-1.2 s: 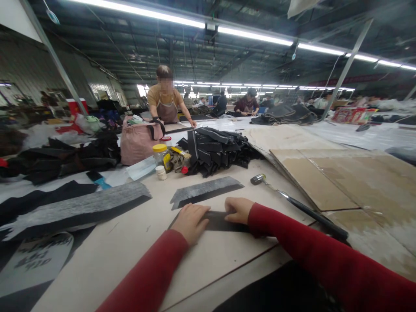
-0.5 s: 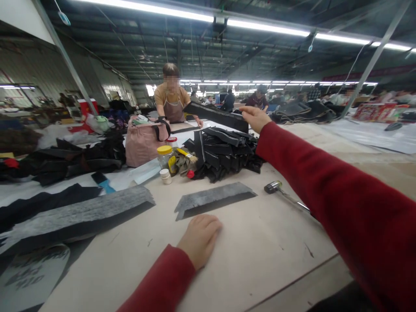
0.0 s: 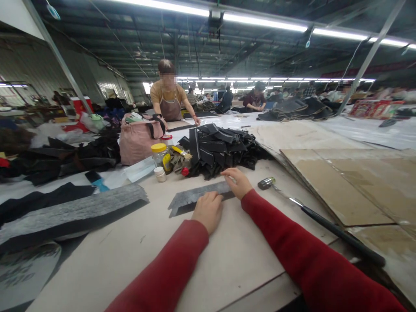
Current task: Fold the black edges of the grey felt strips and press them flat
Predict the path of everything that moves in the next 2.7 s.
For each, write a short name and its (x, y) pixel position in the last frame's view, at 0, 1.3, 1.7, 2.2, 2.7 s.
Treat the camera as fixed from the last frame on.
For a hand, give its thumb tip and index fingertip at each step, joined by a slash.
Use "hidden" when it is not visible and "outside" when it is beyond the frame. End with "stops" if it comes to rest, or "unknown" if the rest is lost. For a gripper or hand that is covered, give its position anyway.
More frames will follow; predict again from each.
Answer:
grey felt strip with black edge: (200, 197) (196, 198) (196, 198) (198, 197) (184, 203)
left hand: (221, 206)/(223, 201) (224, 207)/(236, 193) (223, 206)/(237, 194) (217, 206)/(220, 198) (219, 207)/(219, 203)
right hand: (226, 180)/(221, 178) (234, 184)/(228, 184) (234, 186)/(228, 184) (243, 188)/(240, 188) (230, 199)/(228, 201)

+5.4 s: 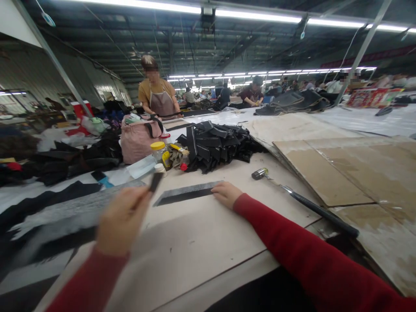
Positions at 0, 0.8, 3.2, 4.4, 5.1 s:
grey felt strip with black edge: (153, 185) (172, 234) (172, 234) (187, 220) (181, 225)
left hand: (165, 206)/(169, 197) (136, 203)/(142, 202) unknown
right hand: (215, 195)/(211, 192) (224, 186)/(219, 186) (102, 211)/(99, 249) (209, 217)/(218, 222) (205, 222)/(213, 227)

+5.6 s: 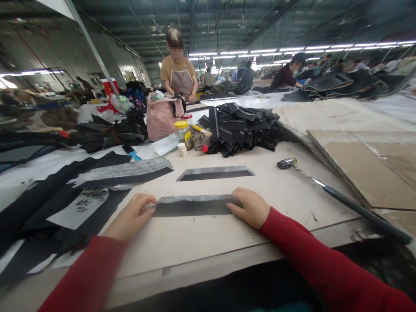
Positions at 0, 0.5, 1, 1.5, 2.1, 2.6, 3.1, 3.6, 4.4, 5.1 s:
left hand: (156, 209)/(156, 203) (154, 209)/(159, 211) (162, 209)/(160, 212) (214, 211)/(219, 208) (222, 213)/(226, 217) (220, 217)/(228, 217) (177, 217)/(184, 207) (140, 202)/(144, 196) (234, 214)/(238, 213) (225, 203)/(227, 205)
right hand: (229, 204)/(235, 206) (229, 206)/(233, 205) (238, 210)/(231, 210) (253, 201)/(244, 197) (254, 213)/(249, 214) (251, 209)/(243, 201) (227, 229)/(224, 208) (228, 229)/(224, 209) (257, 214)/(252, 214) (257, 213)/(252, 214)

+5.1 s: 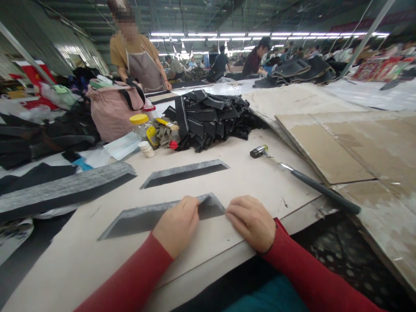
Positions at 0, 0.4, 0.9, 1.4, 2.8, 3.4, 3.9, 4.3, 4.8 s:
black insert strip: (156, 221) (175, 202) (159, 223) stops
left hand: (194, 209)/(198, 211) (172, 200)/(173, 199) (205, 222)/(208, 222) (203, 221)/(209, 222) (214, 208)/(222, 202) (213, 209)/(220, 203) (214, 207)/(220, 201) (213, 208)/(223, 199) (214, 210)/(223, 199)
right hand: (230, 214)/(226, 216) (230, 213)/(225, 216) (230, 213)/(226, 215) (229, 214)/(226, 216) (230, 197)/(228, 200) (226, 199)/(228, 201) (229, 205)/(224, 204) (229, 206)/(225, 205) (231, 210)/(229, 211)

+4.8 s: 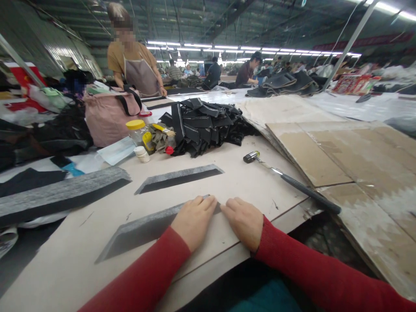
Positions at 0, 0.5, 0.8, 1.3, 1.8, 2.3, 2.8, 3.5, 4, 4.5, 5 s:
grey felt strip with black edge: (156, 224) (155, 222) (155, 223) (156, 221) (159, 222) (158, 220) (159, 220) (190, 208) (189, 209) (195, 206) (190, 208)
black insert strip: (154, 231) (148, 230) (148, 230) (148, 229) (150, 229) (151, 227) (152, 227) (202, 207) (203, 206) (195, 209) (190, 212)
left hand: (209, 213)/(218, 203) (211, 210)/(213, 200) (210, 210)/(207, 189) (206, 204)/(204, 198) (206, 201)/(206, 198) (200, 197)/(205, 195) (198, 200)/(204, 200) (198, 197)/(205, 193) (199, 198)/(207, 198) (186, 198)/(195, 195) (186, 202)/(194, 203)
right hand: (226, 213)/(224, 214) (232, 212)/(226, 214) (216, 199)/(216, 206) (211, 195)/(215, 200) (220, 202)/(220, 204) (218, 196)/(211, 194) (216, 195)/(209, 197) (220, 196)/(220, 193) (218, 197)/(212, 198) (207, 200)/(210, 197) (196, 204)/(200, 203)

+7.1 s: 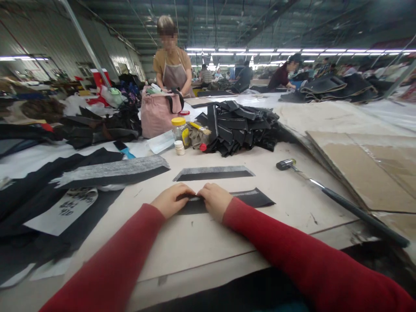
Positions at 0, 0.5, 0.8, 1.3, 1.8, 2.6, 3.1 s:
grey felt strip with black edge: (205, 204) (206, 204) (242, 230) (237, 247) stops
black insert strip: (200, 208) (205, 207) (240, 233) (234, 248) stops
left hand: (187, 198)/(195, 196) (190, 204)/(195, 194) (198, 205)/(200, 186) (213, 198)/(216, 194) (209, 192)/(216, 191) (208, 192)/(216, 188) (217, 197)/(224, 195)
right hand: (206, 200)/(199, 198) (210, 207)/(207, 200) (223, 220)/(228, 209) (223, 197)/(219, 193) (224, 196)/(217, 192) (219, 199)/(219, 199) (230, 193)/(226, 191)

